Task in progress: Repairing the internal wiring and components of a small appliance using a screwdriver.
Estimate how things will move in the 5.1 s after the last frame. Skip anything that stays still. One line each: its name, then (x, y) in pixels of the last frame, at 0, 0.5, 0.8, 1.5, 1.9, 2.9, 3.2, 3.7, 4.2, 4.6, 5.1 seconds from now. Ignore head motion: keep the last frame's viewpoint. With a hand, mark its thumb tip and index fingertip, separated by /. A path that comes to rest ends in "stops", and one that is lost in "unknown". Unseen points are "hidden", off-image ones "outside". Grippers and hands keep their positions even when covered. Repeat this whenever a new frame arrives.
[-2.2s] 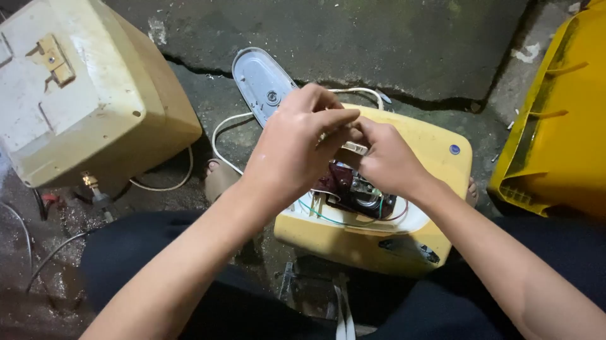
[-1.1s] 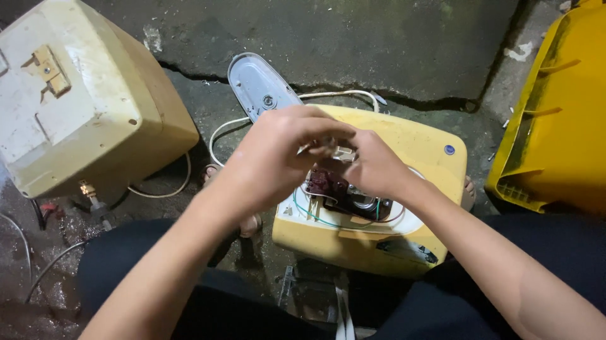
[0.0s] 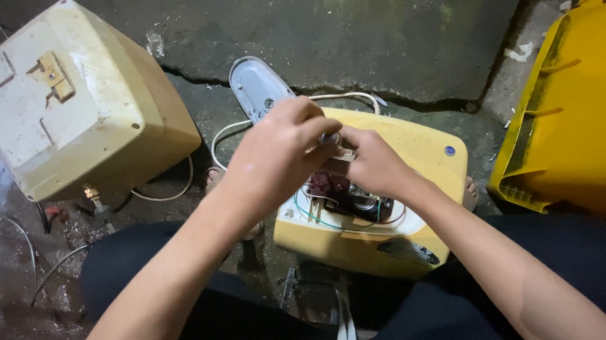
grey and blue screwdriver: (329, 141) (326, 141) (333, 143) (326, 142) (332, 149) (328, 141) (340, 150) (343, 150) (334, 158) (334, 166) (366, 172)
left hand: (333, 149)/(335, 126) (334, 159)/(346, 115) (337, 157)/(344, 124) (331, 147)/(336, 122) (330, 153)/(351, 137) (338, 149)/(330, 129) (344, 149)/(369, 139) (344, 156)/(371, 156) (241, 130)/(242, 136) (261, 145)/(263, 145) (261, 135)/(263, 130)
right hand: (318, 166)/(323, 156) (329, 164)/(322, 154) (331, 168)/(321, 157) (322, 158)/(313, 142) (329, 172)/(310, 148) (333, 157)/(322, 154) (326, 169)/(319, 154) (331, 166)/(333, 165) (320, 175)/(318, 157) (320, 175)/(319, 158) (345, 180)/(344, 157)

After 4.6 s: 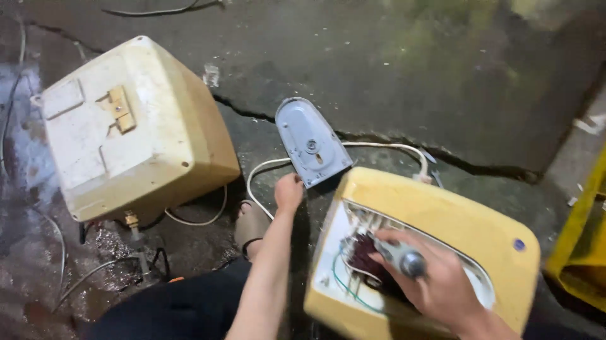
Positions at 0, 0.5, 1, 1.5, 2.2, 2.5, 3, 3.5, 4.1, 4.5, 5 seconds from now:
grey and blue screwdriver: (396, 254) (429, 263) (488, 200) (482, 233) (499, 243) (477, 251) (434, 256) (429, 256) (426, 254) (438, 257) (412, 263)
left hand: (298, 183)/(300, 183) (298, 171)/(301, 166) (304, 142)/(307, 137) (389, 191)/(386, 187) (382, 253)/(374, 237) (349, 269)/(352, 261) (347, 272)/(348, 264) (355, 272)/(349, 264) (349, 268)/(351, 237) (344, 257)/(362, 234) (344, 259)/(362, 238)
right hand: (380, 262)/(379, 239) (403, 266)/(404, 239) (499, 190)/(488, 193) (511, 218)/(488, 223) (517, 229)/(502, 230) (486, 244)/(472, 233) (419, 256)/(421, 238) (414, 257)/(414, 240) (405, 260)/(409, 241) (417, 260)/(421, 244) (382, 273)/(388, 250)

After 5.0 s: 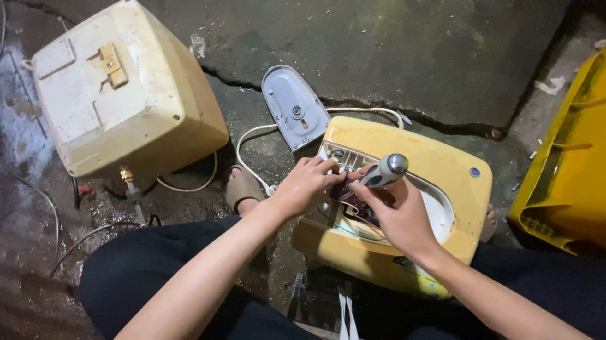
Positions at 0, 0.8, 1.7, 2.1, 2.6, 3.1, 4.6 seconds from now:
grey and blue screwdriver: (377, 176) (361, 180) (342, 193) (322, 195) (319, 202) hidden (321, 178)
left hand: (326, 200)/(341, 179) (329, 201)/(337, 186) (359, 170)/(357, 164) (331, 200)/(322, 198) (335, 213)/(341, 201) (320, 215)/(332, 224) (317, 188)/(318, 181)
right hand: (352, 185)/(358, 170) (345, 194)/(346, 180) (332, 211)/(341, 202) (329, 214)/(332, 205) (333, 214)/(324, 205) (333, 212)/(330, 212) (323, 206)/(319, 193)

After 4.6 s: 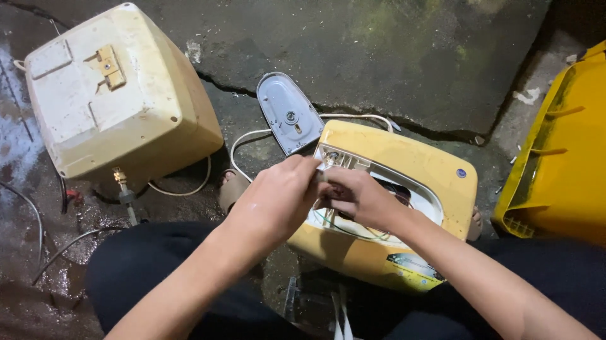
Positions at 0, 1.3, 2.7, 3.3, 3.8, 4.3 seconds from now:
grey and blue screwdriver: (320, 176) hidden hidden (324, 197) (317, 199) hidden
left hand: (318, 185)/(318, 179) (337, 203)/(338, 184) (300, 213)/(353, 215) (329, 215)/(334, 219) (307, 215)/(330, 213) (312, 212)/(328, 204)
right hand: (321, 204)/(317, 191) (332, 205)/(318, 190) (331, 216)/(310, 209) (339, 212)/(311, 200) (328, 208)/(311, 198) (334, 209)/(313, 199)

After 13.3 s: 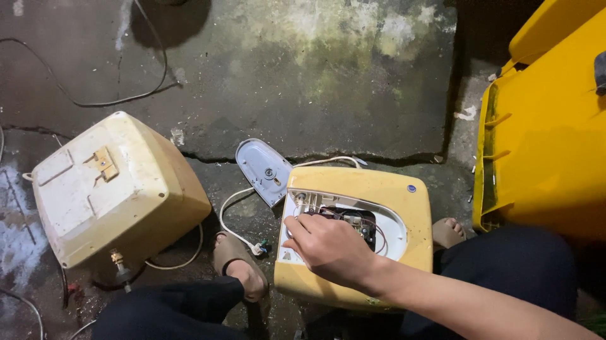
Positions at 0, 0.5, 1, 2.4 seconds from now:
grey and blue screwdriver: hidden (290, 251) (288, 246) (292, 236)
right hand: (284, 242)/(295, 231) (296, 259)/(283, 247) (285, 256)/(281, 238) (294, 252)/(282, 230)

